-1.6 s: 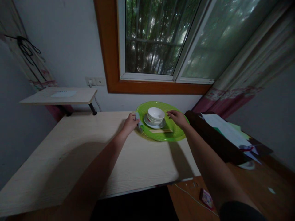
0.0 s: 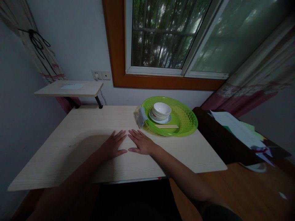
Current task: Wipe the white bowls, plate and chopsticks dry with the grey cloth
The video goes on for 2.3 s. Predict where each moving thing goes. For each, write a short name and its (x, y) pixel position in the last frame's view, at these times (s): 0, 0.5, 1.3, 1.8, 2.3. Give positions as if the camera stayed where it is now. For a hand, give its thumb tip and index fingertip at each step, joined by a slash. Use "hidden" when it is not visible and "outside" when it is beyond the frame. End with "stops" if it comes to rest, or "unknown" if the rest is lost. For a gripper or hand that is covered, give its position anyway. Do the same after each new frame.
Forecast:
green plastic basket: (169, 117) (169, 117) (169, 117) (168, 116) (155, 119)
grey cloth: (142, 117) (142, 117) (142, 117) (135, 116) (128, 114)
left hand: (125, 152)/(127, 136) (125, 151)/(128, 136) (124, 130)/(128, 123) (140, 121)/(149, 117) (128, 125)/(134, 122)
right hand: (130, 152)/(128, 135) (130, 152)/(129, 135) (135, 143)/(130, 139) (171, 107)/(168, 111) (167, 106)/(166, 112)

